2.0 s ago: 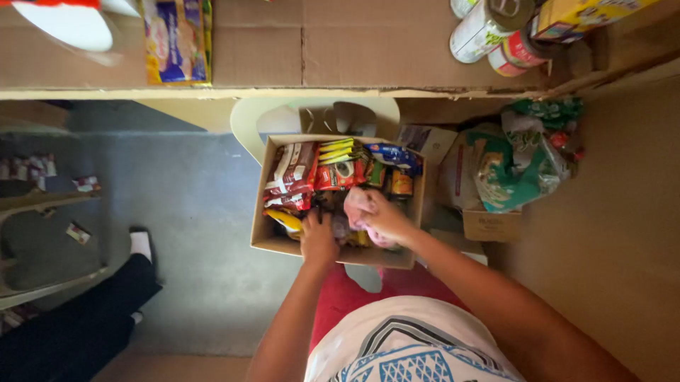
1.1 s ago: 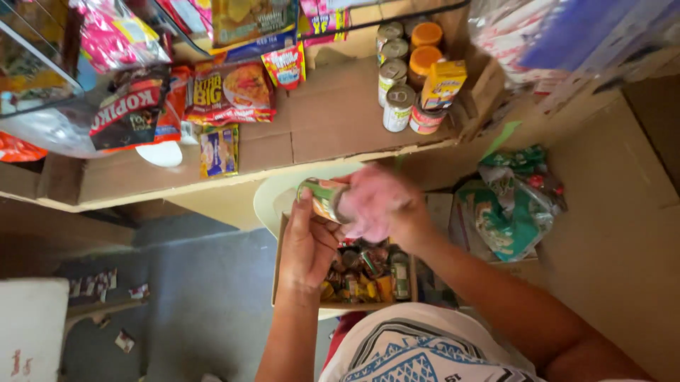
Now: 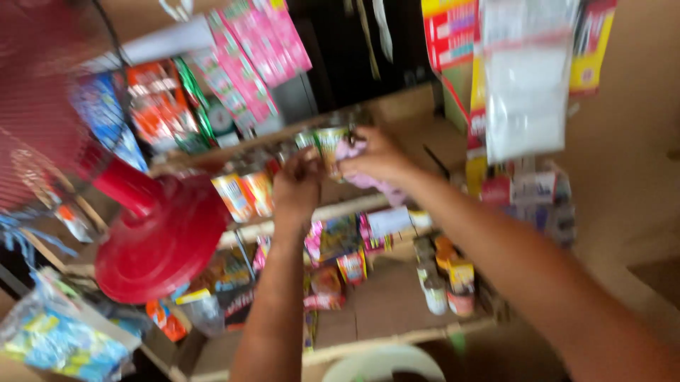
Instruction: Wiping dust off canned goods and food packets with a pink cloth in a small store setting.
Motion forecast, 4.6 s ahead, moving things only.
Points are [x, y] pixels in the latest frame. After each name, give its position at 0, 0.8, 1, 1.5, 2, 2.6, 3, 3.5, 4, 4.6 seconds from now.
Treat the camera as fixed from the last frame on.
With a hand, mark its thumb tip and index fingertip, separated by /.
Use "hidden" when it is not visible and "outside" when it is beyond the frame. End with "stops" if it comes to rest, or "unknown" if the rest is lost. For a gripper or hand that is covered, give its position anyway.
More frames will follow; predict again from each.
pink cloth: [367, 170] [319, 180] [338, 204] outside outside outside outside outside outside outside
green tuna can: [331, 149] [312, 162] [313, 190] stops
red and white Young's Town can: hidden hidden hidden hidden outside outside outside outside [382, 373] [392, 362]
left hand: [318, 164]/[313, 143] [309, 188]/[304, 176] [318, 220]/[312, 201] outside outside outside outside outside outside/[389, 373] [388, 372]/[388, 354]
right hand: [336, 168]/[340, 149] [323, 195]/[330, 163] [346, 220]/[335, 190] outside outside outside outside outside outside/[400, 381] outside/[421, 365]

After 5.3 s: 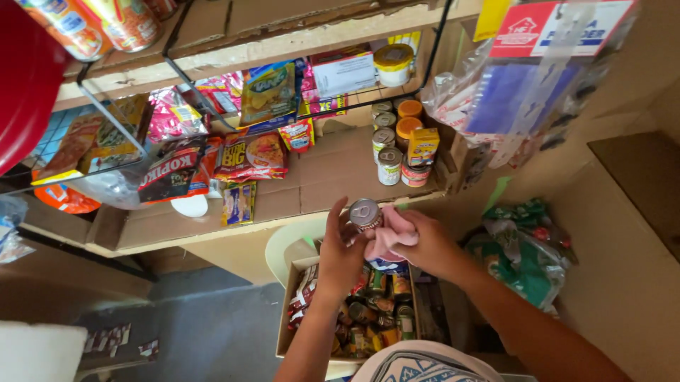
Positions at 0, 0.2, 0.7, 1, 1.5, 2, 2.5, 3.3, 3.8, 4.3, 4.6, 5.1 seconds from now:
pink cloth: [390, 236] [382, 228] [370, 203] [362, 183] [365, 166] [353, 210] [384, 289] [393, 338] [377, 295] [357, 274] [354, 260] [353, 257]
red and white Young's Town can: [365, 218] [362, 205] [368, 156] [365, 135] [357, 140] [348, 145] stops
green tuna can: [406, 324] [406, 324] [406, 324] [406, 324] [406, 324] [406, 324] [406, 324] [383, 315] [370, 310] [331, 274] [328, 267] [323, 248]
left hand: [367, 236]/[349, 200] [367, 223]/[349, 196] [364, 187]/[352, 166] [361, 172]/[354, 155] [371, 158]/[367, 146] [349, 195]/[348, 187] [371, 304]/[370, 302] [425, 364]/[411, 364] [388, 313]/[362, 295] [327, 275]/[322, 260] [328, 258]/[331, 245] [301, 246]/[314, 243]
right hand: [391, 248]/[391, 214] [386, 241]/[389, 207] [365, 209]/[363, 186] [357, 192]/[355, 175] [359, 154]/[363, 137] [350, 221]/[349, 203] [388, 295]/[380, 289] [402, 344]/[395, 335] [374, 307]/[370, 299] [362, 294]/[346, 269] [351, 290]/[343, 274] [342, 283]/[334, 237]

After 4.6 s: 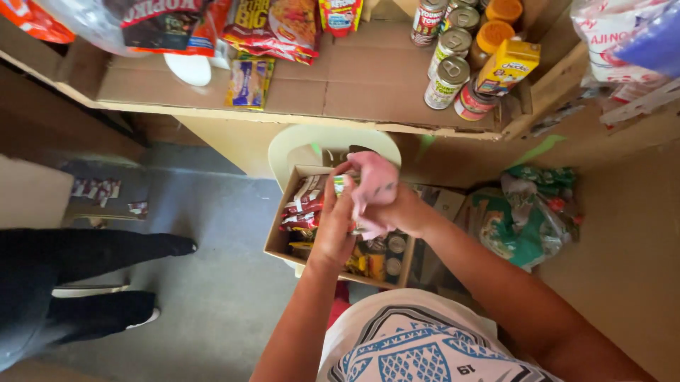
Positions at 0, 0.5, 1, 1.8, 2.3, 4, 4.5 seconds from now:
pink cloth: [373, 187] [383, 190] [453, 142] hidden hidden [464, 81] [385, 198]
green tuna can: [345, 193] [348, 170] [392, 133] hidden hidden hidden hidden
left hand: [348, 181]/[352, 164] [318, 161]/[334, 158] [386, 140]/[360, 68] unknown
right hand: [362, 220]/[355, 198] [360, 218]/[365, 159] [427, 177]/[422, 110] unknown

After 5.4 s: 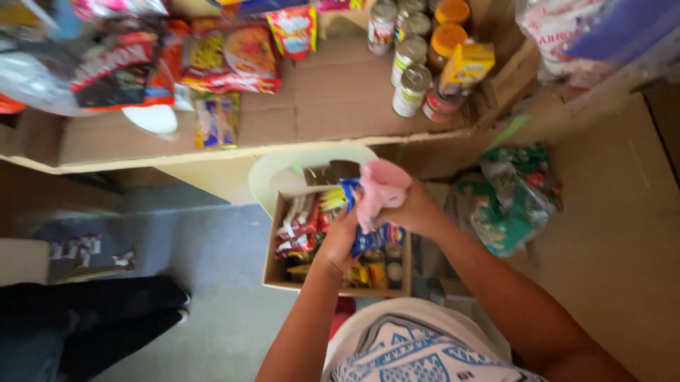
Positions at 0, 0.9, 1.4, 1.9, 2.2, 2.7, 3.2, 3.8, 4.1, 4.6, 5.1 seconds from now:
pink cloth: [380, 189] [377, 183] [351, 123] [250, 64] [243, 65] [333, 160] [352, 219] [380, 216] [380, 188] [376, 191] [379, 183]
blue food packet: [364, 221] [322, 187] [285, 107] [197, 52] [192, 56] [192, 41] stops
red coffee packet: [333, 226] [333, 226] [333, 226] [333, 226] [333, 226] [333, 226] [324, 223] [348, 232] [375, 229] [361, 217] [352, 211]
left hand: [356, 199]/[369, 193] [338, 202]/[321, 176] [285, 124]/[266, 111] [214, 71]/[190, 65] [208, 75]/[182, 63] [283, 154]/[266, 144] [330, 233]/[333, 237] [345, 229]/[341, 223] [376, 227]/[374, 214] [346, 199]/[355, 193] [342, 177]/[356, 181]
right hand: [368, 222]/[376, 169] [368, 192]/[361, 170] [337, 135]/[336, 99] [248, 74]/[248, 63] [236, 73]/[249, 55] [333, 178]/[324, 159] [343, 227]/[349, 214] [369, 230]/[367, 227] [369, 193]/[369, 180] [370, 204]/[360, 197] [363, 194]/[359, 180]

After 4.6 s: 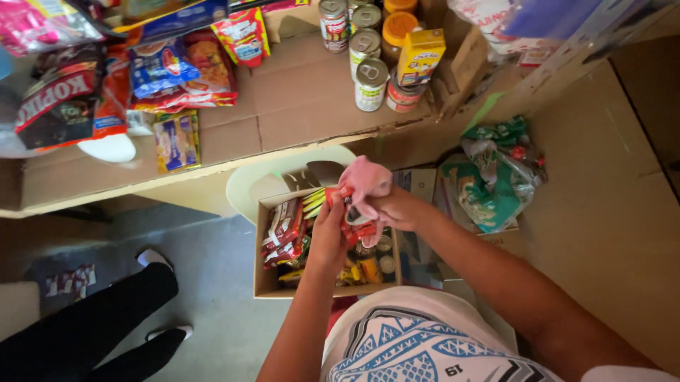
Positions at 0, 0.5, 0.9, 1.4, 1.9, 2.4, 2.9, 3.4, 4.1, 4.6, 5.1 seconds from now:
pink cloth: [365, 187] [367, 179] [365, 171] [359, 197] [109, 223] outside outside [13, 260] [353, 209] [365, 219] [329, 181]
red coffee packet: [352, 216] [341, 209] [347, 214] [278, 185] outside hidden hidden hidden hidden hidden hidden
left hand: [337, 199]/[346, 191] [329, 179]/[344, 180] [326, 184]/[348, 182] [257, 161]/[274, 163] [15, 195]/outside outside outside outside [327, 238]/[322, 238] [346, 215]/[352, 226] [331, 217]/[340, 212]
right hand: [361, 200]/[351, 195] [353, 191]/[348, 178] [352, 175]/[340, 176] [340, 216]/[336, 197] [114, 236]/[42, 169] outside outside [100, 240]/[56, 222] [353, 221]/[359, 195] [365, 231]/[366, 210] [339, 196]/[333, 184]

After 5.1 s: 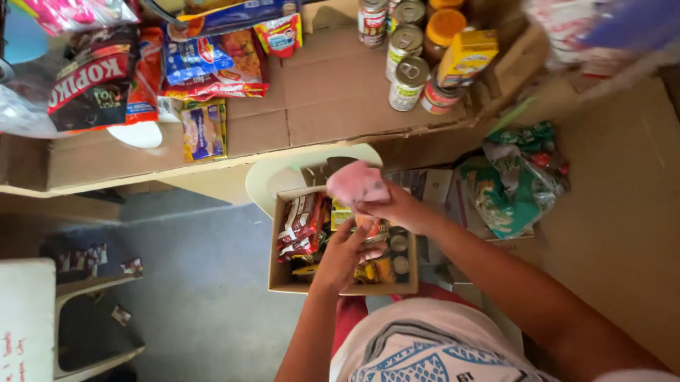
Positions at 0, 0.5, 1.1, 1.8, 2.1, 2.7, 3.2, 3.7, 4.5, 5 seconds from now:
pink cloth: [357, 185] [371, 155] [477, 69] hidden hidden outside [355, 214] [359, 229] [356, 274] [322, 177]
bunch of yellow sachets: [340, 215] [340, 215] [340, 215] [340, 215] [340, 215] [340, 215] [344, 216] [347, 217] [330, 204] [316, 186]
green tuna can: [367, 223] [365, 191] [386, 73] hidden hidden hidden hidden hidden hidden hidden
left hand: [360, 222]/[367, 216] [379, 220]/[375, 194] [399, 161]/[341, 42] unknown
right hand: [368, 200]/[361, 187] [368, 193]/[360, 164] [430, 135]/[450, 36] unknown

